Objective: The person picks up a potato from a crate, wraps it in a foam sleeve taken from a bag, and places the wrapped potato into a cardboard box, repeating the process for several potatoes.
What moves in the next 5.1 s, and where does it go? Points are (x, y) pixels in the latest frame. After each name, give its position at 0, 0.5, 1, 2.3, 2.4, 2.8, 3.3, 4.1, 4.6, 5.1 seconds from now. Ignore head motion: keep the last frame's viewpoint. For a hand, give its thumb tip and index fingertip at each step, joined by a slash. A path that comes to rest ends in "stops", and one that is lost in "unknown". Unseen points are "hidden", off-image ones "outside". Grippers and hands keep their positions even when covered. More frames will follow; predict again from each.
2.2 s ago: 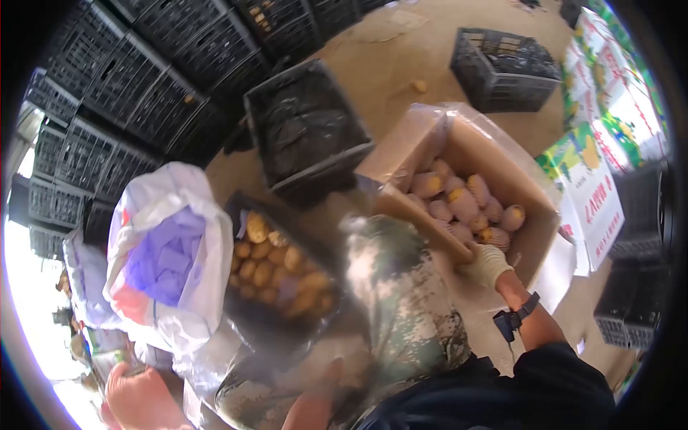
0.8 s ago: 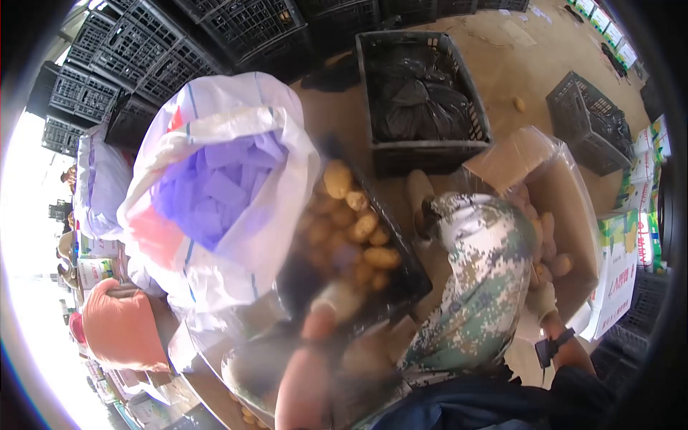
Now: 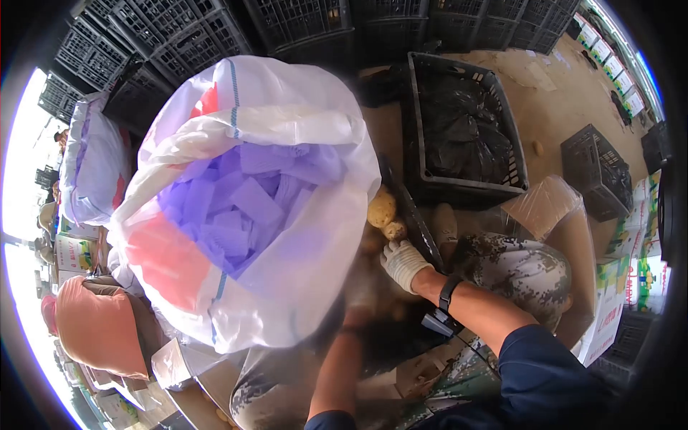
yellow oval potato: (398, 279) (386, 266) (420, 335) (444, 385) (450, 372) (507, 328) (574, 235) hidden hidden hidden
purple foam sleeve: hidden hidden hidden (446, 348) (462, 344) (488, 318) (576, 238) hidden hidden hidden
bunch of purple foam sleeves: hidden hidden hidden hidden hidden hidden hidden (262, 196) (254, 185) (257, 186)
left hand: (373, 281)/(372, 265) (365, 276)/(364, 270) (374, 324)/(373, 315) (454, 423)/(454, 362) (470, 411)/(451, 354) (506, 354)/(487, 324) (307, 288)/(295, 260) (267, 212)/(224, 181) (255, 201)/(238, 183) (257, 214)/(225, 178)
right hand: (396, 265)/(390, 259) (393, 277)/(390, 260) (430, 349)/(415, 327) (464, 351)/(460, 348) (482, 341)/(482, 335) (536, 349)/(528, 314) (583, 249)/(573, 238) (288, 195)/(287, 152) (265, 186)/(264, 173) (290, 183)/(284, 152)

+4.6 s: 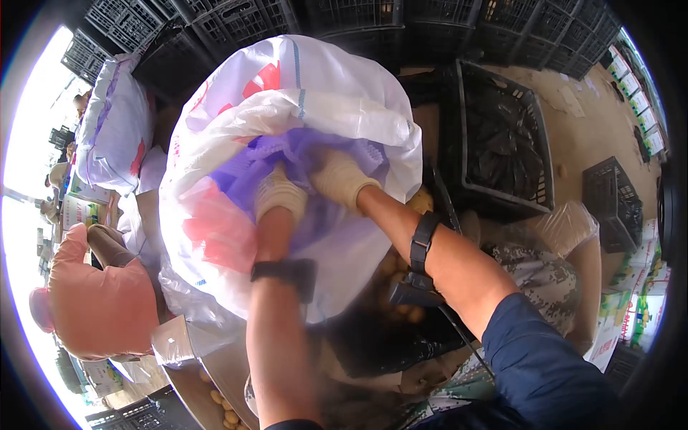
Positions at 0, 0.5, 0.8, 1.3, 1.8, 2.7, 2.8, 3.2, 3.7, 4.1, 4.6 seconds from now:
bunch of purple foam sleeves: (299, 167) (305, 168) (301, 166) (368, 231) (398, 281) (403, 287) stops
purple foam sleeve: hidden hidden hidden hidden hidden hidden hidden (382, 315) (386, 345) (401, 347) (398, 347)
left hand: (298, 184)/(280, 162) (299, 197)/(269, 156) (299, 181)/(278, 155) (364, 267)/(354, 200) (396, 319)/(389, 293) (405, 329)/(402, 317) (400, 328)/(395, 320) (383, 333)/(381, 326) (380, 347)/(381, 335) (390, 354)/(394, 339) (398, 353)/(399, 339)
right hand: (311, 169)/(310, 156) (342, 170)/(339, 138) (312, 182)/(314, 155) (387, 254)/(385, 229) (428, 295)/(427, 288) (413, 319)/(412, 310) (415, 319)/(412, 310) (414, 284)/(418, 263) (391, 301)/(393, 290) (432, 224)/(424, 226) (432, 223)/(426, 223)

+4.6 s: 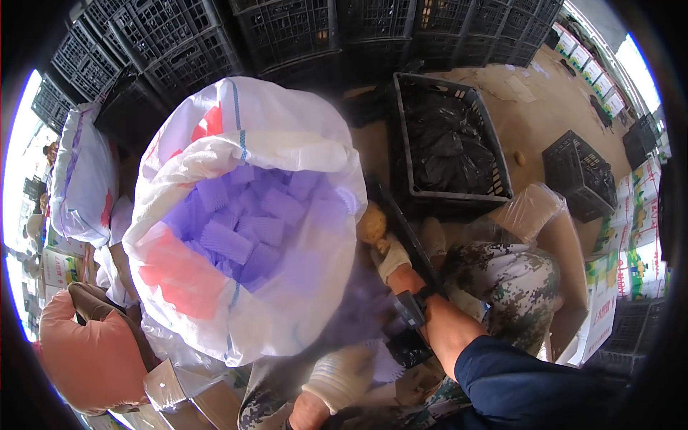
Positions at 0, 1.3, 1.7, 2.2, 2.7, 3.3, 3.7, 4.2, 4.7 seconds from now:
blemished yellow potato: (382, 247) (386, 360) (401, 376) (396, 365) (374, 334) (538, 244) stops
purple foam sleeve: (384, 361) hidden (390, 326) (393, 317) (364, 333) (537, 246) stops
large yellow potato: (372, 224) (372, 224) (372, 224) (372, 224) (372, 224) (372, 224) (377, 239) (385, 264) (395, 295)
left hand: (371, 365)/(371, 352) outside/(414, 377) outside/(437, 396) outside/(437, 388) (481, 396)/(427, 379) (360, 317)/(349, 299) (351, 300)/(347, 292) (351, 303)/(346, 292) (354, 316)/(348, 307)
right hand: (390, 236)/(385, 237) (442, 396)/(417, 386) (455, 386)/(421, 383) (467, 358)/(469, 347) (499, 372)/(499, 332) (581, 235)/(585, 217) (372, 253)/(372, 244) (357, 230)/(353, 219) (416, 294)/(381, 285)

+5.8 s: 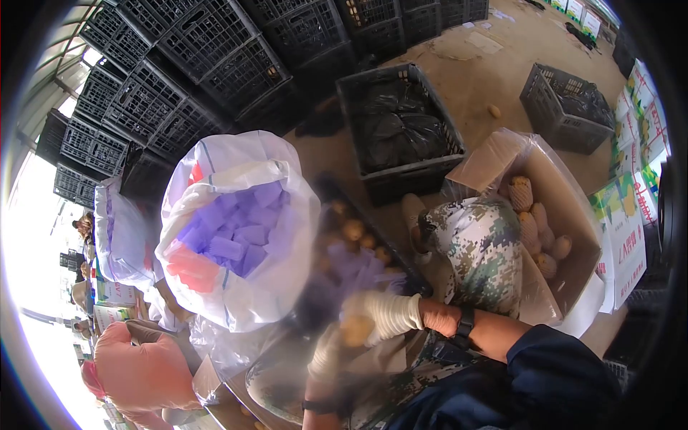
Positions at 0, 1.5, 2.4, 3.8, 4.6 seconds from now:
large yellow potato: (357, 328) (424, 258) hidden hidden hidden
purple foam sleeve: (368, 334) (433, 255) hidden hidden hidden
yellow oblong potato: hidden hidden hidden (349, 241) (330, 253)
purple foam sleeve: hidden hidden hidden (367, 255) (349, 274)
left hand: (340, 333)/(353, 321) (393, 301)/(359, 268) (322, 277)/(310, 267) (321, 267)/(321, 258) (239, 422)/(241, 417)
right hand: (356, 339)/(350, 326) (447, 262)/(426, 231) (462, 192)/(457, 176) (359, 234)/(351, 236) (339, 248)/(328, 249)

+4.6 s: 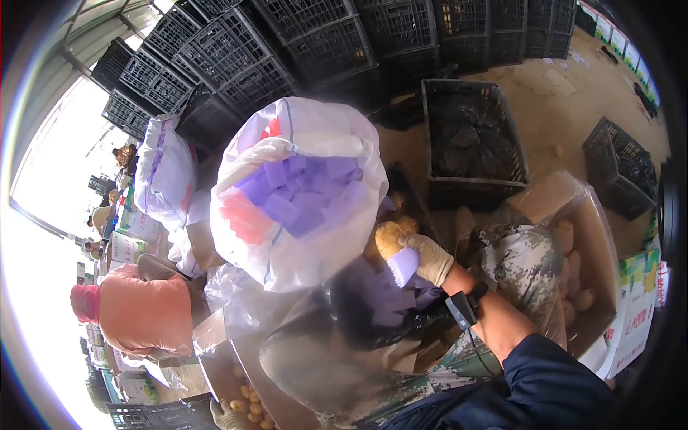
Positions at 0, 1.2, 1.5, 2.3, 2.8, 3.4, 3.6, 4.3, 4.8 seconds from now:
yellow oblong potato: (391, 241) (407, 273) (423, 263) (406, 354) (447, 338) (497, 296) (593, 251) hidden hidden
purple foam sleeve: (403, 266) (398, 302) (405, 306) (420, 335) (455, 318) (498, 294) (593, 251) hidden hidden
left hand: (236, 383)/(238, 379) (394, 324)/(394, 320) (412, 337)/(399, 324) (394, 361)/(419, 346) (447, 353)/(442, 319) (489, 320)/(494, 281) (424, 288)/(424, 263) (371, 258)/(369, 246) (382, 270)/(375, 246)
right hand: (403, 238)/(389, 237) (405, 277)/(407, 270) (416, 273)/(426, 255) (443, 313)/(429, 304) (457, 311)/(457, 301) (507, 290)/(501, 262) (600, 247)/(606, 225) (409, 259)/(406, 253) (417, 250)/(416, 243)

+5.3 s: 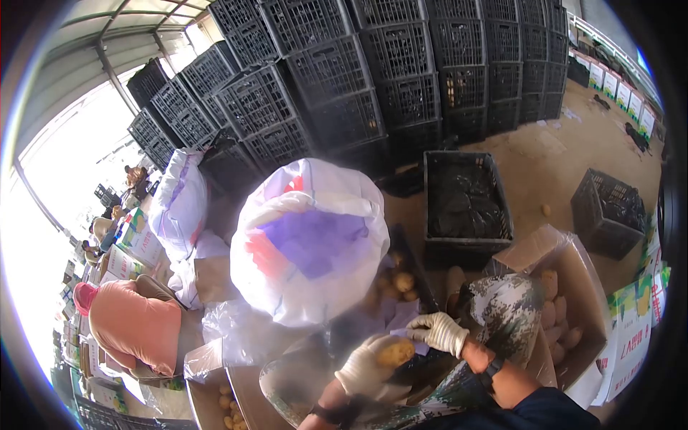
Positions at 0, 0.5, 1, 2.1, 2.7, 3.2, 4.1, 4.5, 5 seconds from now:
yellow oval potato: (394, 353) (402, 365) (401, 343) (569, 286) hidden hidden hidden hidden hidden
purple foam sleeve: (414, 340) (420, 356) (421, 347) (565, 289) hidden hidden hidden hidden hidden
left hand: (400, 365)/(398, 340) (403, 379)/(410, 351) (397, 356)/(397, 326) (410, 329)/(406, 302) (354, 327)/(351, 310) (360, 308)/(354, 300) (226, 393)/(214, 375) (224, 392)/(217, 383) (360, 316)/(359, 307)
right hand: (407, 337)/(406, 334) (407, 345)/(404, 344) (403, 364)/(394, 343) (569, 292)/(569, 268) (564, 308)/(566, 294) (394, 322)/(395, 322) (398, 323)/(404, 313) (405, 327)/(411, 320) (397, 319)/(400, 322)

